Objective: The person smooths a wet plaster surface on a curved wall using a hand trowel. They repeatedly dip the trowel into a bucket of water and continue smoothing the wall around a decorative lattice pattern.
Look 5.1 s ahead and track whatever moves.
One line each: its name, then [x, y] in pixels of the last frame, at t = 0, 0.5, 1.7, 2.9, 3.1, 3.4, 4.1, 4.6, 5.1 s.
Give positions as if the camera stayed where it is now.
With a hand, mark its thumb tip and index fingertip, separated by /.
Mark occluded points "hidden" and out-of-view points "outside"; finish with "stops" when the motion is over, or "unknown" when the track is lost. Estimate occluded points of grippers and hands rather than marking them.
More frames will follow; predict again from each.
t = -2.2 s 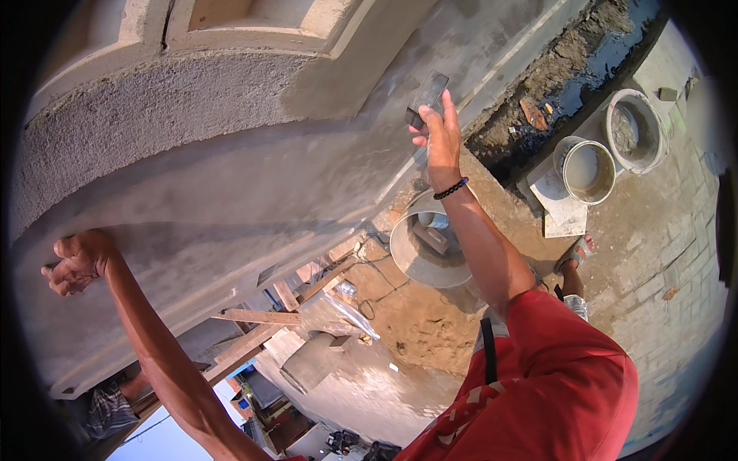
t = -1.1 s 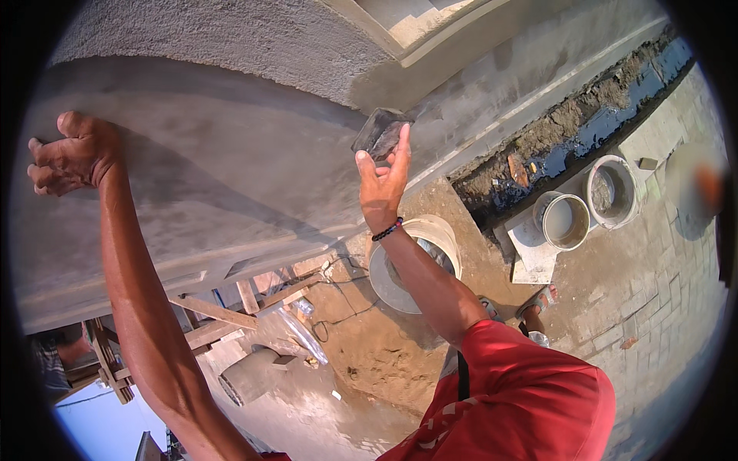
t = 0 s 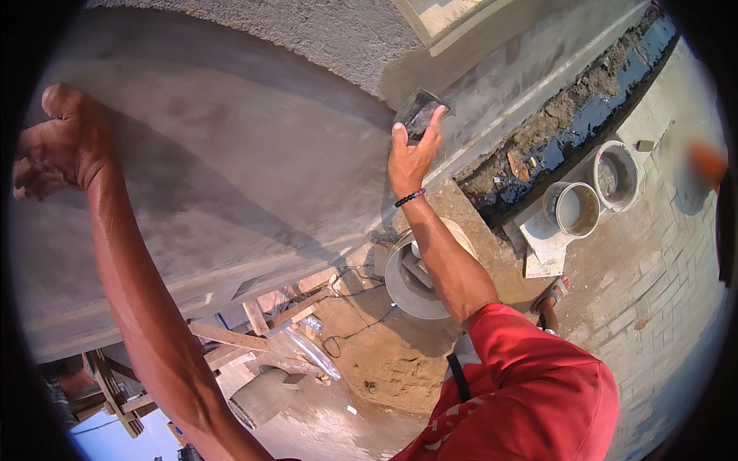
dark gray sponge float block: [421, 115] [404, 124] [405, 136] [396, 108] [434, 89] [456, 80] [483, 98] [421, 125] [406, 110]
right hand: [395, 125]/[443, 104] [385, 137]/[429, 111] [387, 148]/[428, 126] [380, 129]/[421, 99] [395, 109]/[444, 84] [432, 92]/[474, 71] [457, 102]/[496, 92] [408, 136]/[444, 114] [390, 118]/[432, 94]

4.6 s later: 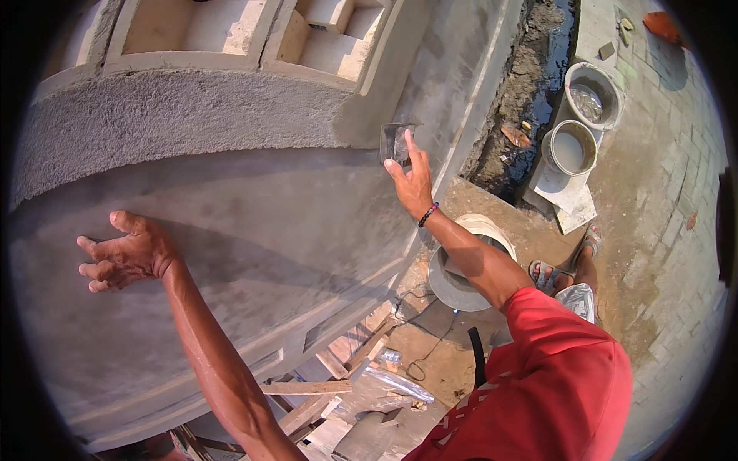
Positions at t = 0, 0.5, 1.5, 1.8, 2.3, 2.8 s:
dark gray sponge float block: [397, 143] [379, 137] outside outside [519, 188] [698, 213]
left hand: [113, 207]/[79, 241] [115, 205]/[81, 237] [110, 235]/[83, 262] [111, 238]/[83, 265] [118, 214]/[87, 238] [122, 197]/[88, 219]
right hand: [390, 156]/[412, 125] [369, 149]/[393, 115] outside outside [521, 198]/[527, 182] [702, 221]/[705, 220]

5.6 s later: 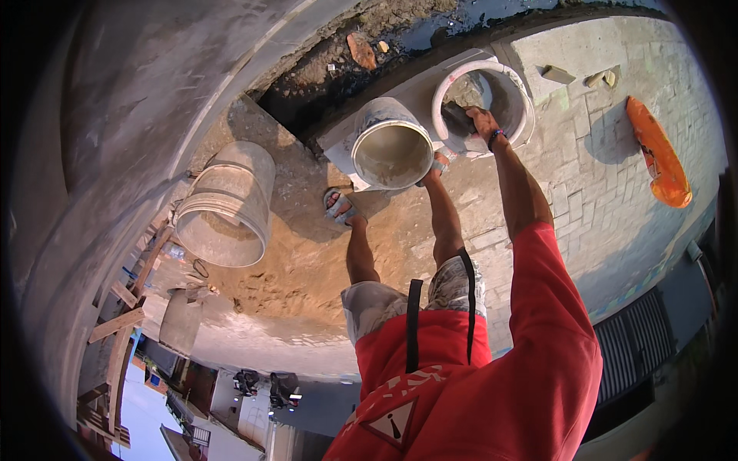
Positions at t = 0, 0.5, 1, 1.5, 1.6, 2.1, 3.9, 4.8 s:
dark gray sponge float block: [459, 116] [461, 120] [477, 80] hidden hidden hidden hidden outside
right hand: [471, 110]/[463, 110] [476, 111]/[469, 115] [522, 95]/[465, 66] unknown

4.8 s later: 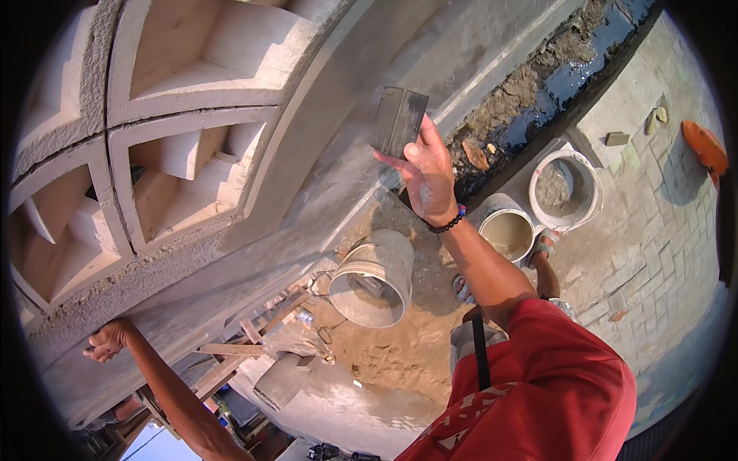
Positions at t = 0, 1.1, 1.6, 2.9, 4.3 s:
dark gray sponge float block: [399, 122] [374, 147] [385, 104] [359, 126] [398, 55]
right hand: [411, 145]/[407, 106] [385, 165]/[381, 130] [377, 140]/[408, 89] [360, 154]/[386, 105] [374, 89]/[420, 47]

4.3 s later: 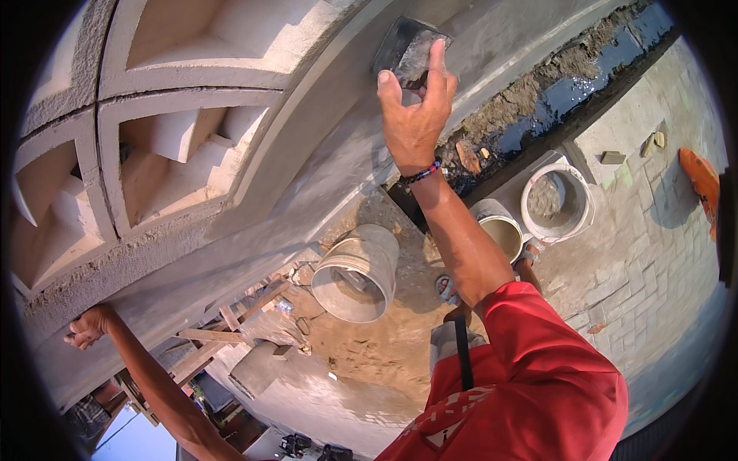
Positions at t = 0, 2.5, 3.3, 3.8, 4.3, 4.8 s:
dark gray sponge float block: [411, 53] [488, 237] [533, 189] [509, 121] [419, 46] [438, 30]
right hand: [381, 85]/[433, 48] [485, 241]/[490, 238] [554, 189]/[534, 173] [540, 141]/[519, 110] [387, 68]/[443, 43] [406, 60]/[460, 41]

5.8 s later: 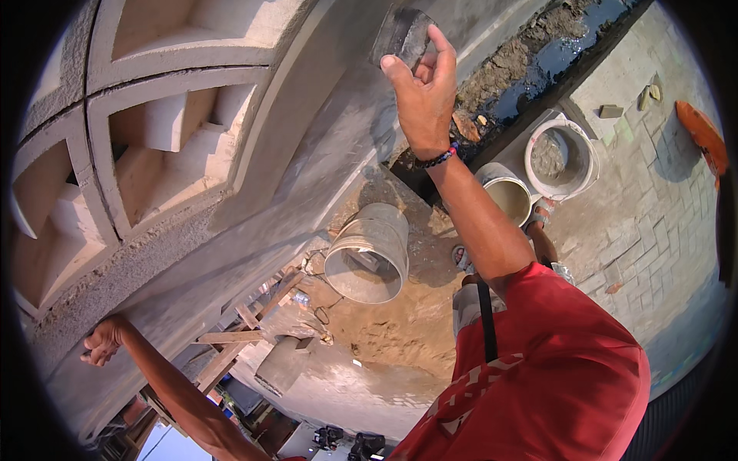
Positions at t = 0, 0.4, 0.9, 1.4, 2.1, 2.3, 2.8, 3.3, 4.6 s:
dark gray sponge float block: [404, 39] [340, 94] [448, 4] [436, 11] outside [332, 89] [363, 45] [326, 135] [374, 34]
left hand: [85, 341]/[86, 357] [83, 337]/[84, 352] [82, 339]/[84, 353] [83, 337]/[84, 353] [80, 337]/[82, 352] [81, 341]/[81, 356] [78, 333]/[78, 349] [77, 324]/[76, 343] [75, 321]/[74, 339]
right hand: [379, 67]/[420, 36] [322, 117]/[368, 79] outside [419, 20]/outside outside [306, 115]/[357, 73] [336, 69]/[395, 31] [299, 162]/[339, 126] [335, 51]/[396, 17]

